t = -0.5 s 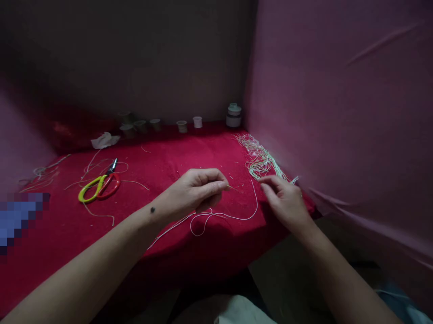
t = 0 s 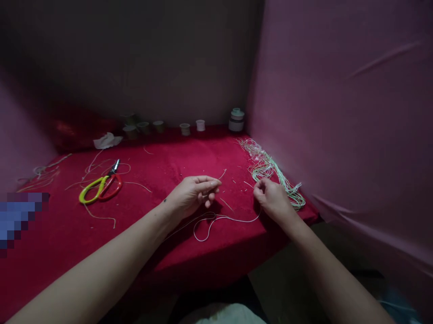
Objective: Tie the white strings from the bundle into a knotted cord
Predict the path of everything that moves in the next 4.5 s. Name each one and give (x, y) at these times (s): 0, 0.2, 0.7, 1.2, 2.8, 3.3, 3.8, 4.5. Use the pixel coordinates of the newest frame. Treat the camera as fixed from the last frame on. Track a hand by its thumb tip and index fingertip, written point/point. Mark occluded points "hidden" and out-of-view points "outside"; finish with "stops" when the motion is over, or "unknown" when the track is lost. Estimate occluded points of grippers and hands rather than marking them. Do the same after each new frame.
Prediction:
pair of white strings: (222, 216) (226, 218) (222, 189) (220, 188) (226, 176) (222, 160) (171, 306) (151, 202)
left hand: (219, 184)/(221, 185) (223, 187)/(227, 186) (223, 184)/(227, 186) (222, 185)/(222, 192) (174, 202)/(173, 212) unknown
right hand: (257, 188)/(256, 190) (247, 182)/(248, 186) (224, 179)/(226, 185) (222, 179)/(225, 181) (344, 134)/(324, 129) unknown

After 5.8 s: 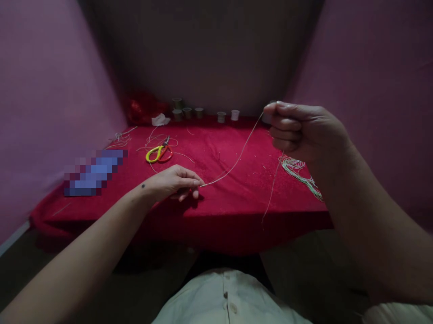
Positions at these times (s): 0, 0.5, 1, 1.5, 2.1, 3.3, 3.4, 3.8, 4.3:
pair of white strings: (257, 124) (259, 124) (261, 123) (267, 123) (270, 120) (284, 56) (267, 114) (236, 131) (217, 146)
left hand: (202, 185)/(203, 188) (206, 184)/(207, 187) (232, 187)/(230, 184) (230, 185)/(226, 187) (225, 185)/(222, 188) unknown
right hand: (279, 108)/(269, 110) (280, 110)/(271, 111) (284, 104)/(275, 106) (295, 99)/(287, 100) (302, 96)/(293, 97) (337, 10)/(292, 60) unknown

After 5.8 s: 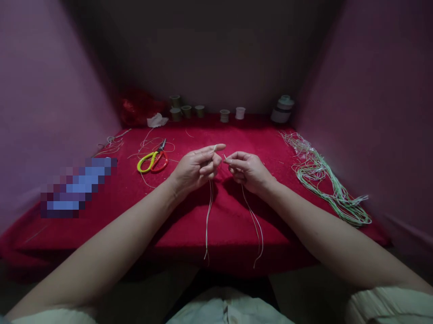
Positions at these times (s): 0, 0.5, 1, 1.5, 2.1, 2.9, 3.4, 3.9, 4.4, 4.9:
pair of white strings: (222, 157) (225, 162) (226, 162) (225, 165) (225, 160) (220, 164) (223, 167) (225, 170) (226, 168) (223, 167)
left hand: (217, 155)/(225, 147) (228, 167)/(234, 158) (225, 172)/(234, 163) (222, 166)/(224, 164) (226, 164)/(227, 164) (219, 165)/(221, 167) (217, 169)/(217, 173) (222, 173)/(221, 175) (222, 173)/(222, 171) (219, 171)/(223, 159)
right hand: (226, 161)/(229, 163) (228, 164)/(223, 174) (226, 164)/(223, 173) (225, 162)/(226, 172) (225, 159)/(225, 167) (224, 167)/(227, 169) (226, 164)/(226, 170) (225, 168)/(234, 173) (225, 165)/(233, 171) (225, 167)/(230, 170)

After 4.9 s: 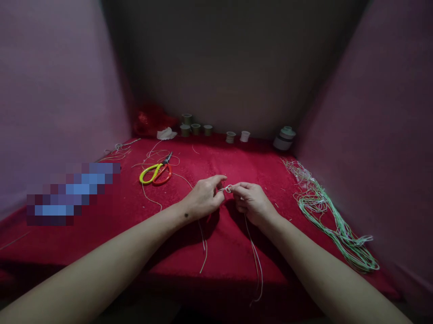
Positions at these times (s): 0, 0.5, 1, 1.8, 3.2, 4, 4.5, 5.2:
left hand: (223, 192)/(228, 180) (226, 187)/(228, 191) (224, 187)/(223, 193) (227, 190)/(226, 196) (233, 194)/(233, 194) (232, 193)/(226, 195) (229, 187)/(230, 193) (230, 187)/(227, 194)

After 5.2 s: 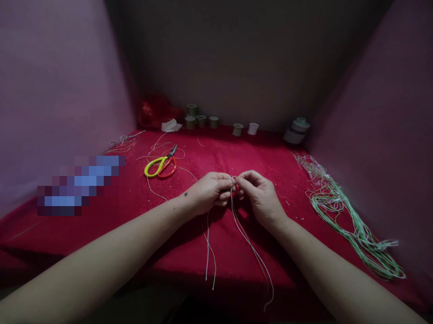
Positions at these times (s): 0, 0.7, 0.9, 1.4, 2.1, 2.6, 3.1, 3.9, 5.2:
left hand: (238, 182)/(235, 189) (241, 185)/(239, 192) (241, 183)/(237, 192) (243, 182)/(240, 177) (235, 184)/(234, 184) (234, 183)/(231, 181) (241, 187)/(233, 189) (244, 192)/(236, 195) (244, 193)/(243, 200)

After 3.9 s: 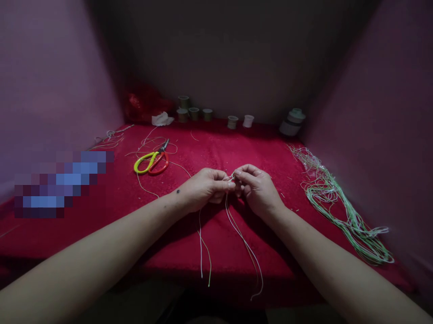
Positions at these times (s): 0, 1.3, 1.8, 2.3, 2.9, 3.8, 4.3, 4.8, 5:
left hand: (237, 186)/(230, 190) (238, 187)/(237, 195) (238, 187)/(236, 196) (240, 193)/(241, 201) (231, 186)/(229, 197) (232, 183)/(230, 194) (225, 185)/(219, 198) (225, 182)/(220, 192) (224, 183)/(221, 190)
right hand: (236, 173)/(239, 175) (237, 170)/(239, 173) (237, 169)/(240, 174) (237, 169)/(236, 177) (225, 176)/(229, 184) (224, 173)/(227, 183) (234, 183)/(229, 186) (229, 184)/(232, 189) (235, 184)/(235, 188)

